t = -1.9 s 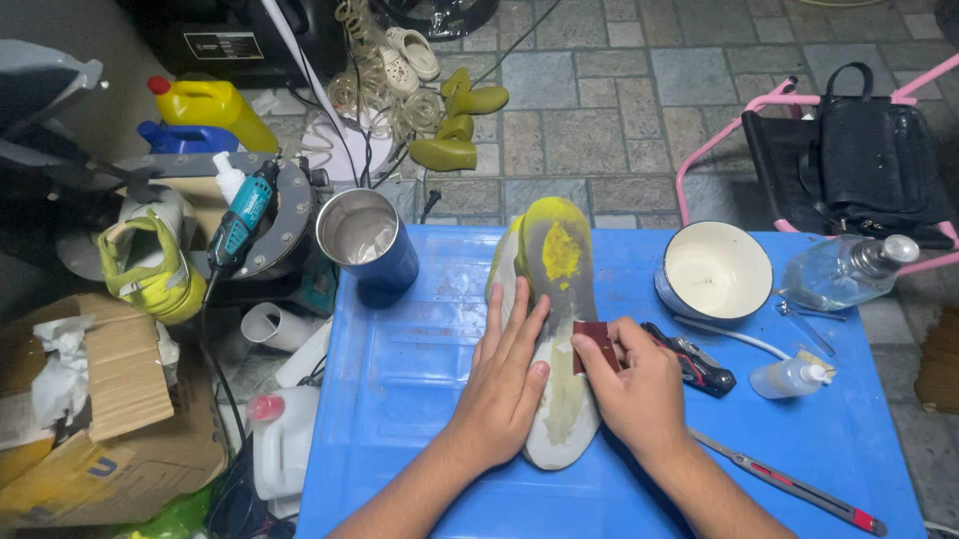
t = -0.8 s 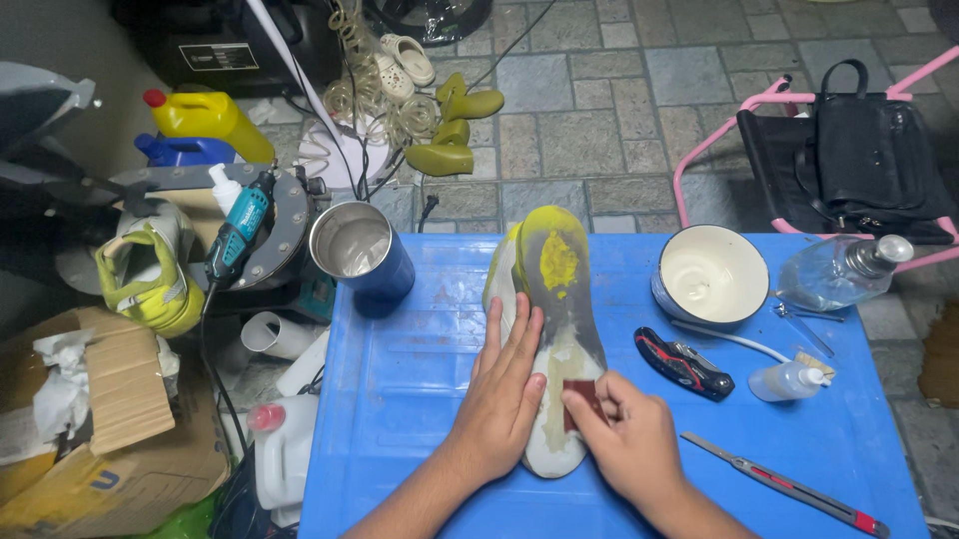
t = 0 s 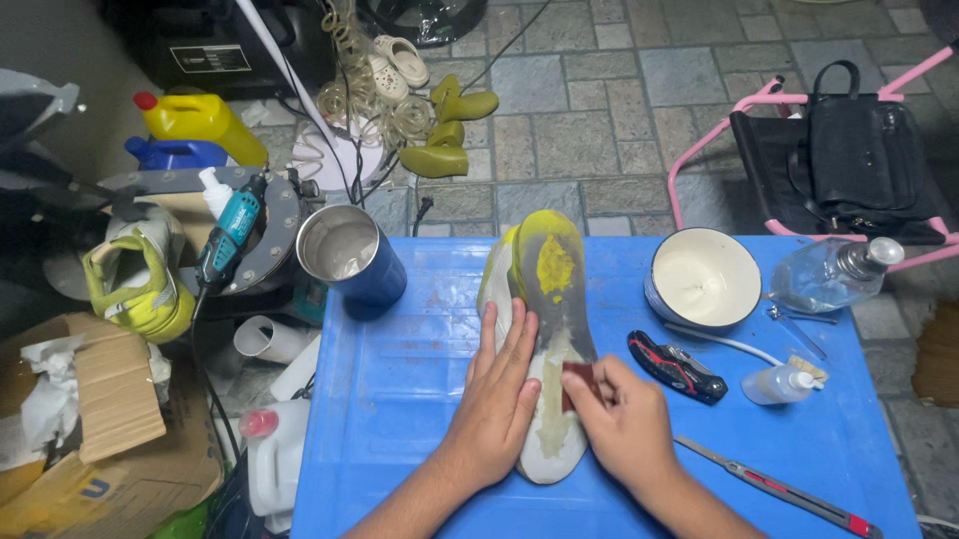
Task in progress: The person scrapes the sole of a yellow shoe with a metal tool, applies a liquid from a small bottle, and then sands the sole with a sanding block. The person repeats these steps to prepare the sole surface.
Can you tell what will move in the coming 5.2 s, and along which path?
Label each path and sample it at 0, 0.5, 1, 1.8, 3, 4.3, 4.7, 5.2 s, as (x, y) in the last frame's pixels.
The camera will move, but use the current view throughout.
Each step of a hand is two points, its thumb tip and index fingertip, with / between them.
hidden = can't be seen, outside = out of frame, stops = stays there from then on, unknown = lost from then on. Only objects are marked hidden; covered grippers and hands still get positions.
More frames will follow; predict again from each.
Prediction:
dark red sandpaper piece: (577, 382) (578, 344) (582, 342) (581, 416) (559, 355) (669, 364) (687, 349) (680, 353)
left hand: (534, 384)/(526, 312) (532, 384)/(524, 312) (534, 385)/(526, 314) (534, 383)/(526, 313) (532, 385)/(510, 309) (530, 397)/(550, 350) (546, 417)/(558, 390) (526, 416)/(565, 370)
right hand: (570, 379)/(584, 394) (570, 348)/(585, 358) (571, 344)/(578, 354) (567, 413)/(583, 422) (550, 357)/(571, 363) (669, 367)/(673, 362) (696, 368)/(704, 351) (763, 426)/(801, 416)

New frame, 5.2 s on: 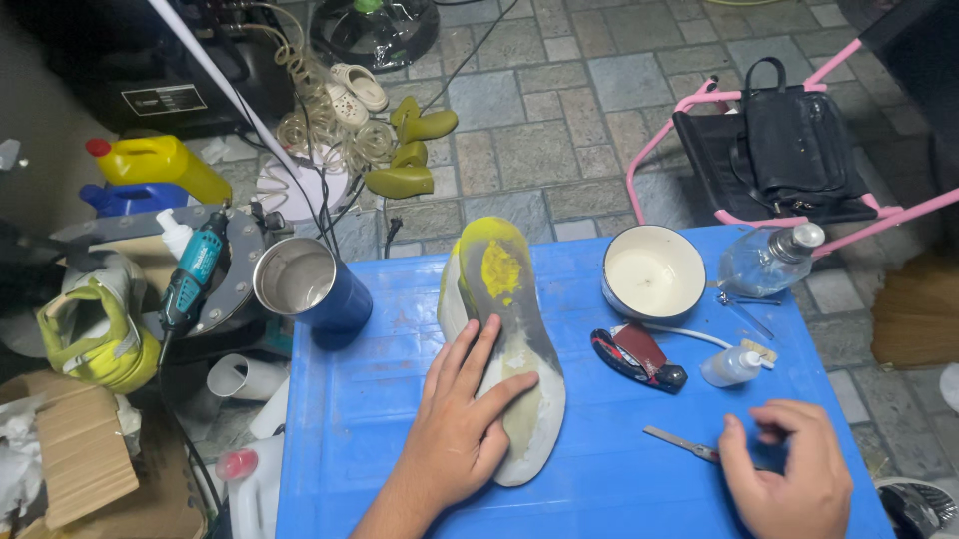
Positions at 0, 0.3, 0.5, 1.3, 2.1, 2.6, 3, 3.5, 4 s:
small clear plastic squeeze bottle: (731, 367) (735, 379) (735, 389) (571, 374) (558, 394) (556, 406) (570, 404) (580, 401) (588, 417)
left hand: (495, 426)/(531, 377) (497, 427)/(526, 395) (497, 426)/(511, 401) (484, 420)/(484, 347) (482, 419)/(482, 346) (482, 418)/(482, 345) (479, 418)/(479, 345) (477, 425)/(486, 346) (481, 425)/(488, 345)
right hand: (726, 416)/(760, 404) (715, 399)/(764, 362) (716, 396)/(757, 378) (574, 393)/(574, 347) (572, 411)/(562, 362) (568, 426)/(559, 372) (583, 421)/(576, 370) (584, 419)/(582, 369) (599, 435)/(581, 387)

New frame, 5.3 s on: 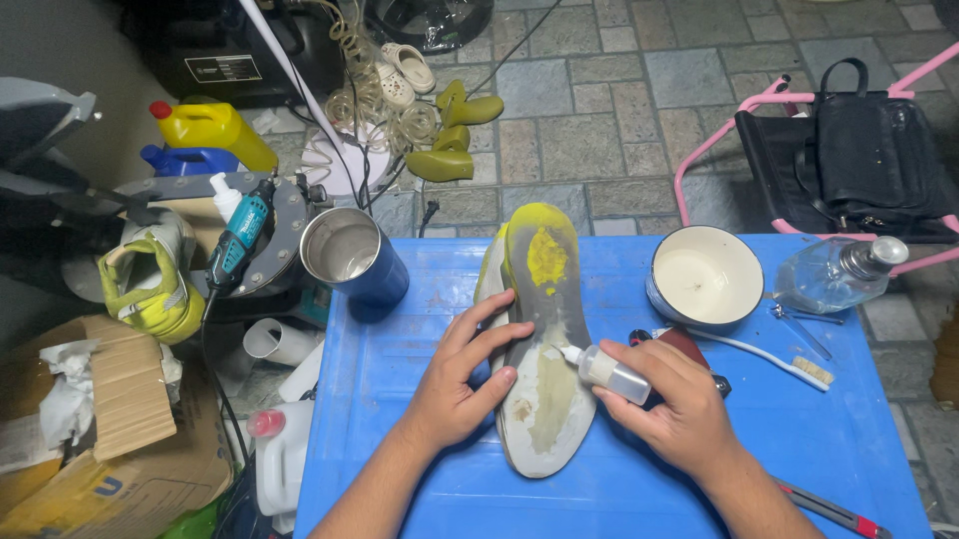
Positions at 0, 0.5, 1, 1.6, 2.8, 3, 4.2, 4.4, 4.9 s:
small clear plastic squeeze bottle: (610, 374) (629, 373) (606, 400) (633, 390) (788, 331) (781, 334) stops
slim gray and red craft knife: (791, 493) (791, 493) (791, 493) (791, 493) (791, 493) (791, 493) (618, 381) (615, 382) (608, 383)
right hand: (602, 393)/(607, 343) (621, 394)/(625, 345) (606, 424)/(598, 375) (631, 415)/(624, 365) (772, 365)/(842, 330) (772, 415)/(808, 404) (618, 391)/(619, 363) (617, 398)/(622, 372) (613, 401)/(619, 379)

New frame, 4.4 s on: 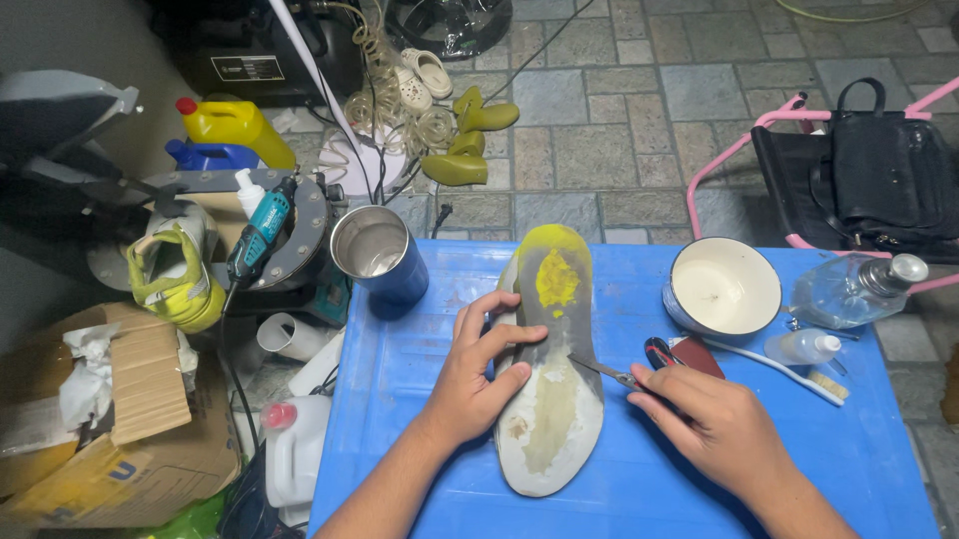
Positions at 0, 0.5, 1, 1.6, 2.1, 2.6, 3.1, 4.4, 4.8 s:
slim gray and red craft knife: (647, 389) (640, 389) (638, 397) (638, 381) (633, 384) (628, 383) (623, 385) (627, 402) (629, 404)
right hand: (634, 405)/(639, 379) (629, 408)/(636, 386) (624, 413)/(630, 393) (623, 399)/(634, 384) (620, 404)/(629, 388) (618, 401)/(629, 388) (617, 401)/(628, 388) (620, 410)/(633, 395) (621, 414)/(633, 399)

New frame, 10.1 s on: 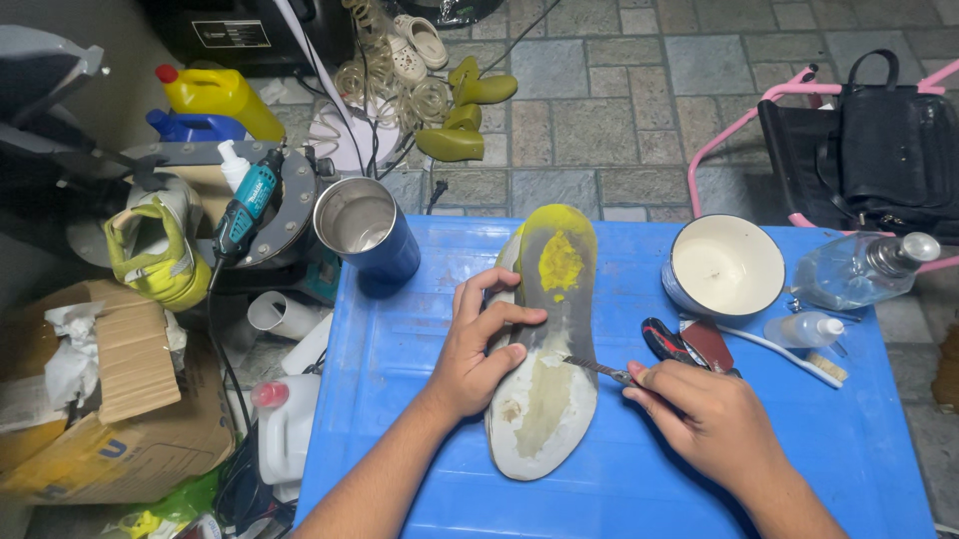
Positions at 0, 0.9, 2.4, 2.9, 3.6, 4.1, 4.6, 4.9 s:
left hand: (521, 355)/(539, 319) (521, 353)/(539, 316) (554, 373)/(552, 334) (536, 363)/(526, 349) (574, 370)/(566, 322) (537, 367)/(530, 349) (548, 360)/(549, 307) (547, 397)/(542, 314)
right hand: (625, 397)/(636, 384) (629, 388)/(641, 375) (588, 407)/(588, 354) (587, 406)/(590, 353) (587, 405)/(589, 355) (587, 405)/(589, 358) (589, 407)/(597, 361) (626, 380)/(600, 351)

